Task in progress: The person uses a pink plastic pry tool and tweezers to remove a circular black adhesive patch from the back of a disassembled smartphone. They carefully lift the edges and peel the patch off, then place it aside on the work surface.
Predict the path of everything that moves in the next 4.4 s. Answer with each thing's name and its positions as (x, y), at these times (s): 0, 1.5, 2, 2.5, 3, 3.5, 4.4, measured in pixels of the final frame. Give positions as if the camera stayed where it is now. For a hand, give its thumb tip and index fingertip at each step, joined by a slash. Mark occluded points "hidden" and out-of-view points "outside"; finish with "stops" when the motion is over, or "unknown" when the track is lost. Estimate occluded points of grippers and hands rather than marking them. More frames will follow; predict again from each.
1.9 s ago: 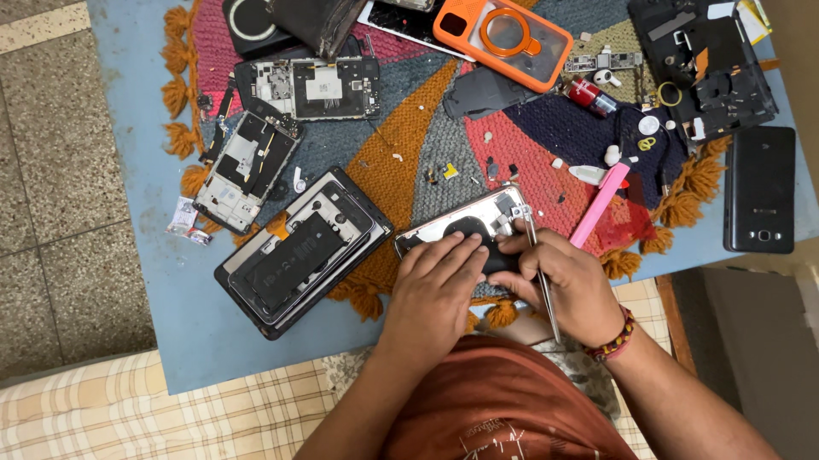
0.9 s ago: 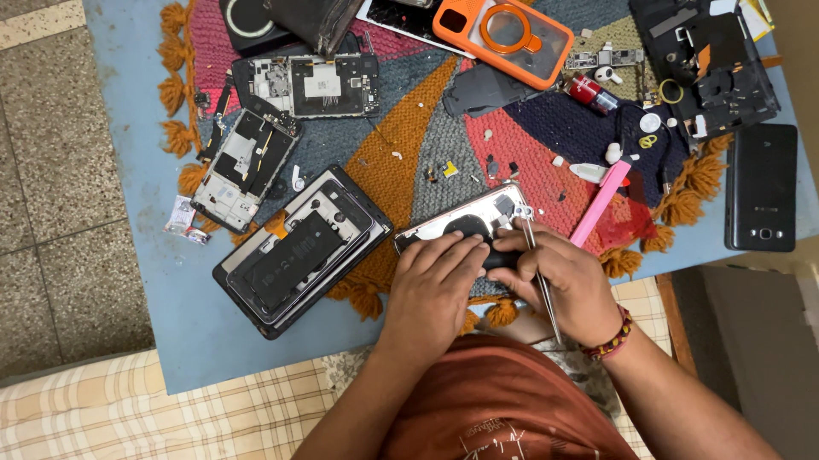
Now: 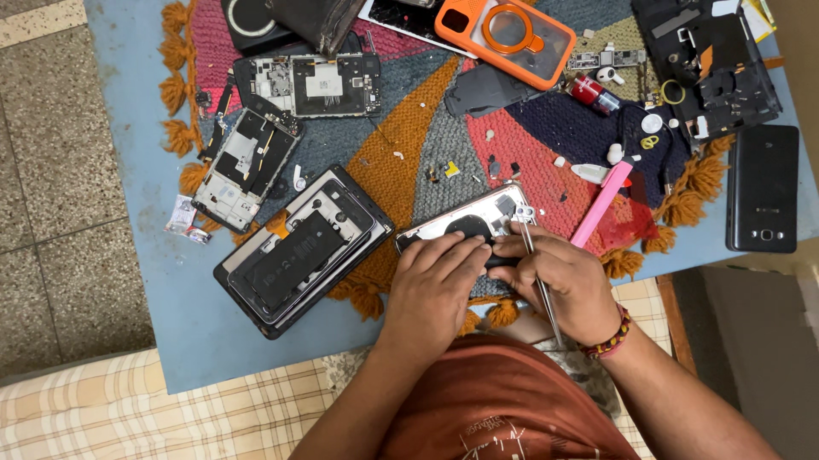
metal tweezers: (543, 284) (545, 286) (564, 271) (562, 264) (555, 260) (580, 263) (574, 265)
circular black adhesive patch: (490, 259) (487, 254) (487, 246) (483, 243) (482, 241) (485, 253) (486, 283)
left hand: (468, 278)/(483, 245) (476, 277)/(481, 254) (469, 263)/(472, 243) (471, 259)/(470, 238) (469, 248)/(471, 231) (475, 253)/(480, 235) (494, 271)/(495, 246)
right hand: (496, 274)/(527, 276) (496, 280)/(530, 283) (512, 265)/(544, 269) (516, 253)/(545, 260) (507, 250)/(539, 257) (518, 256)/(550, 251) (527, 279)/(553, 266)

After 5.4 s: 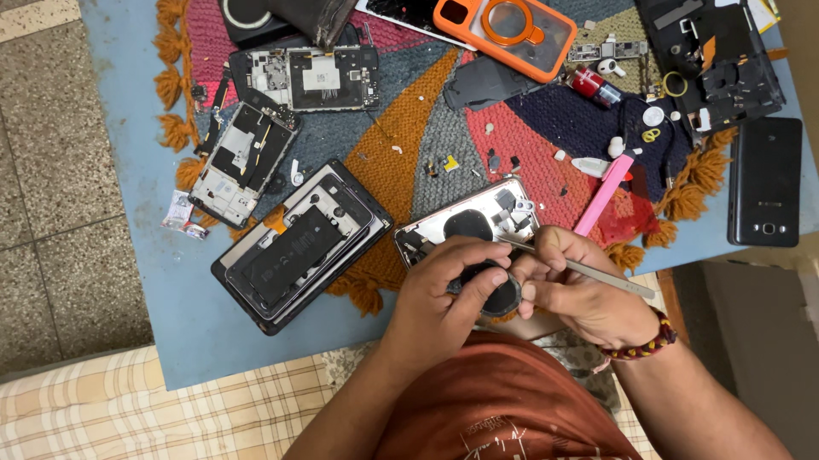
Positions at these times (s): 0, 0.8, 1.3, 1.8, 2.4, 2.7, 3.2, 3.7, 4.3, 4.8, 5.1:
metal tweezers: (576, 266) (586, 287) (564, 293) (551, 290) (533, 282) (546, 281) hidden hidden hidden (555, 286) (552, 282)
circular black adhesive patch: (493, 290) (472, 246) stops
left hand: (497, 275)/(505, 251) (471, 251)/(475, 226) (485, 265)/(469, 235) (486, 265)/(469, 234) (487, 266)/(470, 235) (487, 266)/(469, 234) (487, 268)/(469, 235) (487, 267)/(468, 237) (486, 271)/(468, 234) stops
right hand: (529, 288)/(555, 269) (561, 258)/(542, 247) (518, 275)/(533, 272) (507, 276)/(521, 274) (505, 274)/(514, 272) (508, 266)/(517, 265) (518, 364)/(536, 357) (516, 375)/(538, 374) (518, 409)/(549, 411) (515, 272)/(529, 275) (511, 270)/(525, 272)

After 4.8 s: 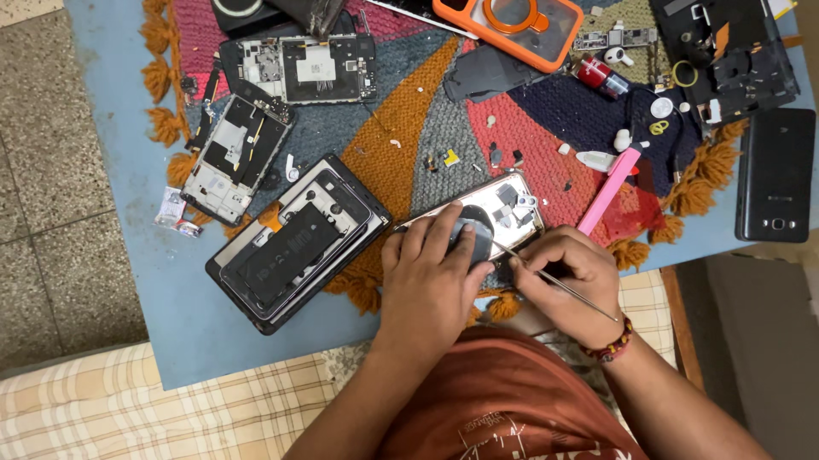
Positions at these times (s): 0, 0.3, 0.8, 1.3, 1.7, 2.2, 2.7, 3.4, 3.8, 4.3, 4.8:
metal tweezers: (557, 282) (554, 279) (558, 280) (549, 284) (532, 281) (548, 287) (532, 280) (544, 284) (544, 287) (545, 290) (553, 290)
left hand: (490, 270)/(467, 231) (490, 272)/(466, 232) (490, 270)/(467, 232) (489, 269)/(468, 231) (488, 269)/(468, 231) (488, 270)/(468, 232) (487, 271)/(467, 233) (488, 271)/(468, 233) (527, 343)/(520, 289) (529, 442)/(548, 393) (460, 361)/(465, 328)

